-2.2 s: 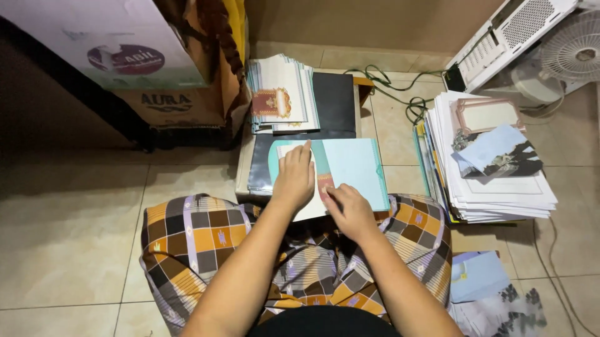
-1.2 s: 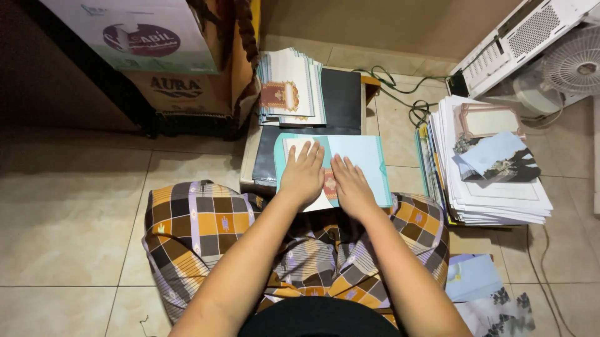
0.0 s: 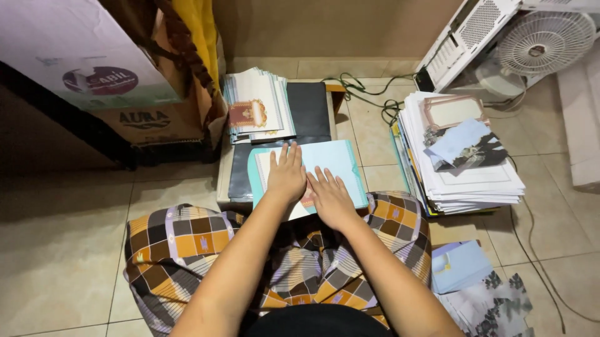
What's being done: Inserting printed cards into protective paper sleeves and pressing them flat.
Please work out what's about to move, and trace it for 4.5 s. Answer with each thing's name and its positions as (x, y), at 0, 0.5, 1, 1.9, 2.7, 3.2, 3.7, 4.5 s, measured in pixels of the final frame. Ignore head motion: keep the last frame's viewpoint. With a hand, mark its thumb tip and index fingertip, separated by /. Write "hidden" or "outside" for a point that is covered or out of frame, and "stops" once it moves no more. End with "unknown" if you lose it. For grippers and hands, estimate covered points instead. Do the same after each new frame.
left hand: (302, 167)/(298, 149) (302, 169)/(298, 152) (299, 170)/(296, 153) (307, 182)/(303, 162) (302, 180)/(298, 161) (304, 178)/(302, 160) (303, 182)/(301, 162) (295, 182)/(290, 161)
right hand: (315, 193)/(309, 174) (315, 195)/(310, 177) (312, 191)/(307, 173) (317, 191)/(311, 174) (309, 184)/(305, 169) (314, 182)/(308, 164) (310, 179)/(306, 161) (311, 179)/(298, 161)

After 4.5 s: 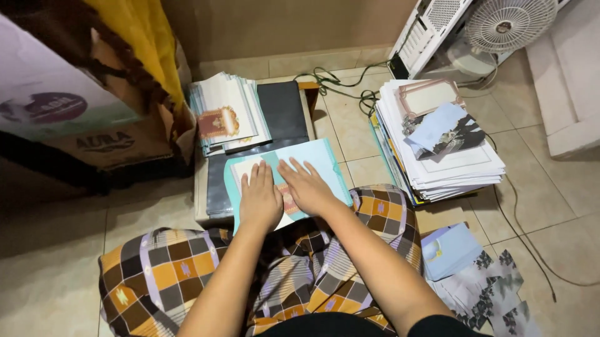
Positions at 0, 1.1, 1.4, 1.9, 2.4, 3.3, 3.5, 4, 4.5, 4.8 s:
left hand: (275, 189)/(269, 167) (283, 185)/(292, 178) (279, 182)/(281, 182) (282, 185)/(277, 167) (280, 185)/(274, 166) (275, 182)/(269, 162) (274, 177)/(268, 158) (280, 192)/(271, 172) (305, 209)/(293, 194) (289, 213)/(297, 192)
right hand: (291, 183)/(276, 166) (308, 198)/(302, 168) (300, 191)/(287, 189) (297, 195)/(284, 177) (294, 189)/(280, 171) (291, 188)/(279, 171) (303, 209)/(289, 190) (289, 184)/(273, 167) (310, 195)/(308, 172) (324, 183)/(315, 167)

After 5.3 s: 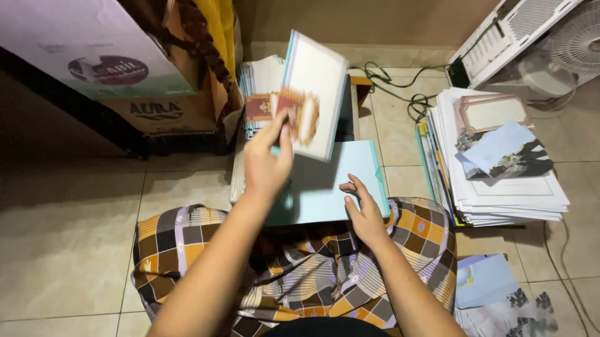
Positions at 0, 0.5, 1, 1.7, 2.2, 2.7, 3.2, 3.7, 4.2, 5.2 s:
teal and cream card with red ornament: (311, 95) (268, 89) hidden hidden hidden hidden hidden hidden hidden hidden
stack of folded printed cards: (263, 96) (263, 96) (280, 92) (275, 88) (330, 78) (334, 146) (333, 149) (331, 152) (337, 146) (336, 145)
left hand: (286, 131)/(289, 111) (267, 112)/(260, 103) (271, 121)/(260, 119) (267, 111)/(258, 114) (296, 121)/(284, 110) (306, 152)/(295, 122) (312, 151)/(299, 127) (306, 161)/(301, 144) (321, 166)/(303, 127) (312, 156)/(316, 128)
right hand: (347, 199)/(349, 175) (331, 155)/(328, 146) (300, 91)/(310, 96) (286, 92)/(299, 93) (327, 127)/(339, 112) (366, 172)/(377, 157) (352, 159)/(375, 144) (352, 165)/(366, 149) (362, 162)/(381, 124) (357, 158)/(380, 121)

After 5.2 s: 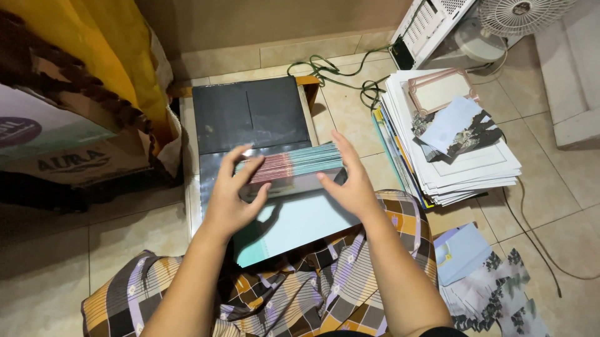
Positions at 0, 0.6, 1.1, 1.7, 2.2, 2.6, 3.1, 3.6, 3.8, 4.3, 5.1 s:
stack of folded printed cards: (290, 171) (301, 172) (296, 173) (298, 175) (296, 178) (297, 175) (296, 178) (248, 143) (220, 125) (216, 112) (217, 108)
teal and cream card sheet: (295, 220) (295, 220) (295, 220) (295, 220) (295, 220) (295, 220) (295, 220) (295, 220) (295, 220) (295, 220) (290, 205)
left hand: (267, 185)/(264, 155) (266, 185)/(252, 147) (270, 189)/(274, 159) (275, 194)/(260, 165) (271, 193)/(262, 165) (268, 195)/(264, 171) (273, 187)/(263, 168) (242, 163)/(224, 162) (228, 162)/(212, 161) (234, 171)/(234, 164) (270, 182)/(255, 168)
right hand: (317, 175)/(331, 132) (325, 177)/(347, 133) (323, 183)/(327, 138) (323, 184)/(331, 158) (317, 184)/(329, 162) (317, 188)/(326, 167) (324, 177)/(329, 157) (276, 161)/(283, 144) (243, 127)/(253, 114) (227, 108)/(237, 101) (351, 187)/(353, 174)

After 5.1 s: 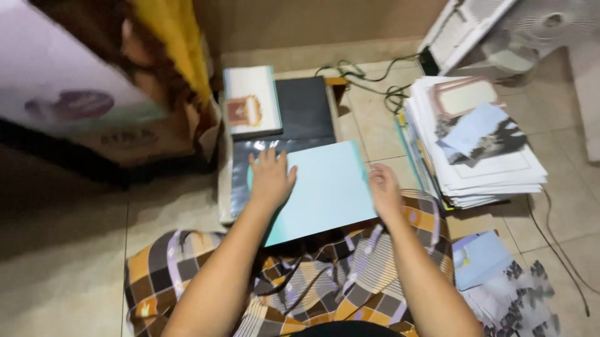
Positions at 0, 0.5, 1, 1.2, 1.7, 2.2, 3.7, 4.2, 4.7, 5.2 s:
teal and cream card sheet: (312, 192) (308, 191) (308, 181) (312, 183) (308, 182) (292, 183) (289, 185) (290, 184) (290, 186) (297, 186)
left hand: (296, 168)/(283, 154) (276, 169)/(260, 152) (307, 185)/(306, 165) (330, 196)/(329, 177) (330, 190)/(328, 173) (299, 174)/(304, 164) (318, 176)/(321, 157) (314, 168)/(310, 147) (312, 171)/(309, 151) (311, 171)/(310, 152)
right hand: (371, 178)/(373, 167) (362, 172)/(359, 171) (357, 171)/(355, 168) (367, 172)/(365, 166) (369, 184)/(351, 173) (336, 207)/(327, 187) (337, 202)/(326, 194) (334, 198)/(322, 179) (336, 195)/(321, 175) (322, 167)/(315, 147)

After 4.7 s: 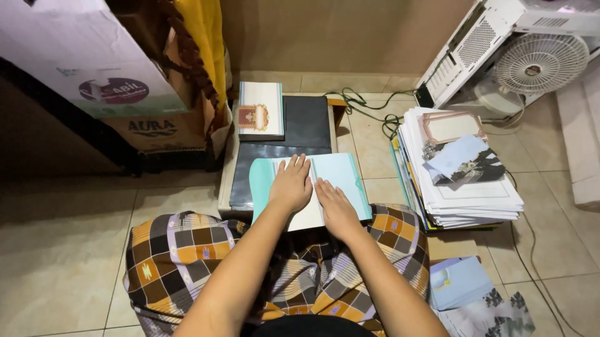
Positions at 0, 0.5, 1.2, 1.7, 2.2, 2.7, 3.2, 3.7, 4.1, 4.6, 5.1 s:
left hand: (308, 178)/(307, 161) (307, 178)/(308, 162) (304, 179)/(306, 162) (306, 177)/(308, 161) (307, 177)/(310, 163) (312, 198)/(313, 180) (313, 183)/(315, 168) (310, 177)/(311, 161) (309, 193)/(312, 174) (306, 181)/(309, 164) (294, 333)/outside
right hand: (327, 201)/(315, 183) (317, 175)/(313, 158) (318, 178)/(306, 162) (325, 205)/(313, 187) (320, 190)/(316, 172) (322, 189)/(318, 173) (325, 196)/(319, 181) (327, 207)/(322, 190) (324, 179)/(317, 163) (326, 199)/(318, 183) (326, 186)/(324, 177)

